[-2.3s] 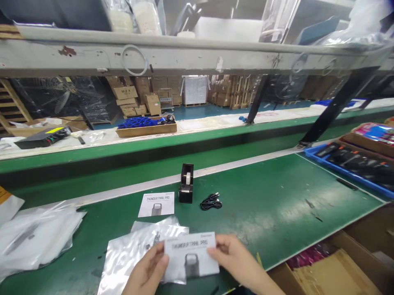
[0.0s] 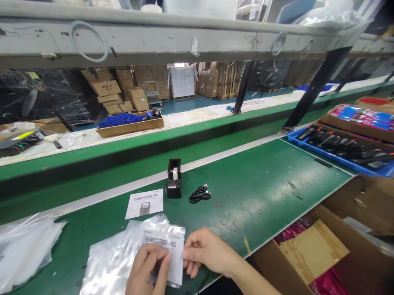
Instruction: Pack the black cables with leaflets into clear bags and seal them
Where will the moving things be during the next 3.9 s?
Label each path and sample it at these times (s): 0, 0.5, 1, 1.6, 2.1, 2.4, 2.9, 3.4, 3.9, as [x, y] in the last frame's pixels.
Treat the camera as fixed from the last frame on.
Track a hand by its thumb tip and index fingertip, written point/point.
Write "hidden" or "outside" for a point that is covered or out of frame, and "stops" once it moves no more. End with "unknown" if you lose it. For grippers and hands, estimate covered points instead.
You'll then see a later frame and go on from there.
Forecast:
white printed leaflet: [164, 254] [129, 259] [127, 258] [144, 268] [113, 269] [159, 274] [164, 253] [166, 247] [156, 253]
coiled black cable: [199, 197] [199, 197] [174, 244] [136, 269] [141, 279] [144, 287] [162, 270] [166, 264] [158, 269]
clear plastic bag: [139, 258] [142, 256] [140, 259] [145, 265] [115, 268] [156, 266] [162, 257] [164, 252] [154, 258]
left hand: [168, 255]/[170, 258] [163, 248]/[163, 252] [160, 245]/[161, 248] [149, 246]/[149, 248] [96, 267]/[127, 221] [132, 250]/[142, 246] [146, 243]/[152, 237] [154, 237]/[158, 234] [143, 245]/[147, 239]
right hand: [177, 255]/[182, 263] [204, 199]/[201, 196] [187, 247]/[186, 249] [154, 253]/[152, 265] [98, 283]/[111, 270] [156, 253]/[153, 237] [179, 223]/[164, 229] [179, 191]/[178, 190] [178, 175]/[177, 181]

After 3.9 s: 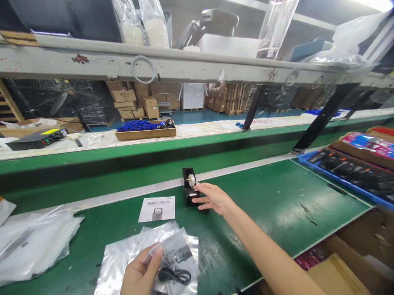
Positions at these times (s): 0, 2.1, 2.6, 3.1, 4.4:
white printed leaflet: [157, 209] [162, 207] [161, 207] [162, 206] [203, 240]
right hand: [197, 184]/[193, 189] [175, 216]/[174, 220] [169, 215]/[173, 218] [170, 214]/[173, 218] [216, 246]/[214, 252]

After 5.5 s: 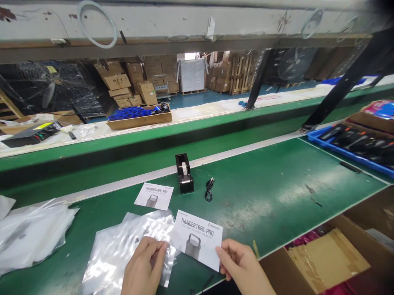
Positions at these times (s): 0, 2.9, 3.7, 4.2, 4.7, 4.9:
white printed leaflet: [196, 239] [135, 250] [134, 256] [139, 266] [128, 279] [158, 279]
coiled black cable: [209, 189] [209, 189] [179, 243] [151, 249] [146, 272] [165, 270]
clear plastic bag: [135, 250] [143, 248] [142, 255] [141, 264] [115, 289] [148, 280]
left hand: [167, 244]/[167, 256] [171, 241]/[171, 251] [169, 240]/[169, 246] [142, 238]/[140, 242] [119, 268]/[148, 220] [139, 247]/[149, 246]
right hand: [213, 247]/[215, 261] [220, 186]/[206, 181] [191, 250]/[186, 246] [145, 261]/[154, 264] outside/[133, 283] [166, 267]/[171, 258]

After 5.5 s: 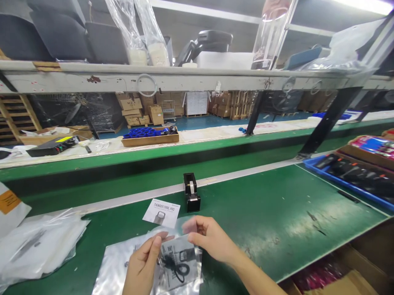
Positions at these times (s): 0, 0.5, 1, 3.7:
white printed leaflet: [179, 261] [185, 261] [186, 262] hidden
coiled black cable: [175, 265] [185, 265] [185, 268] hidden
clear plastic bag: [176, 262] [184, 260] [185, 259] hidden
left hand: [162, 237]/[167, 234] [155, 228]/[167, 223] [177, 241]/[167, 227] outside
right hand: [186, 231]/[183, 231] [197, 231]/[184, 234] [188, 234]/[189, 235] [194, 273]/[193, 266]

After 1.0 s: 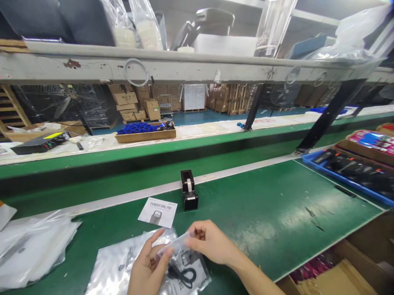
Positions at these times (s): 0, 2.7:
left hand: [174, 246]/[163, 229] outside
right hand: [186, 237]/[186, 237] [192, 278]/[191, 269]

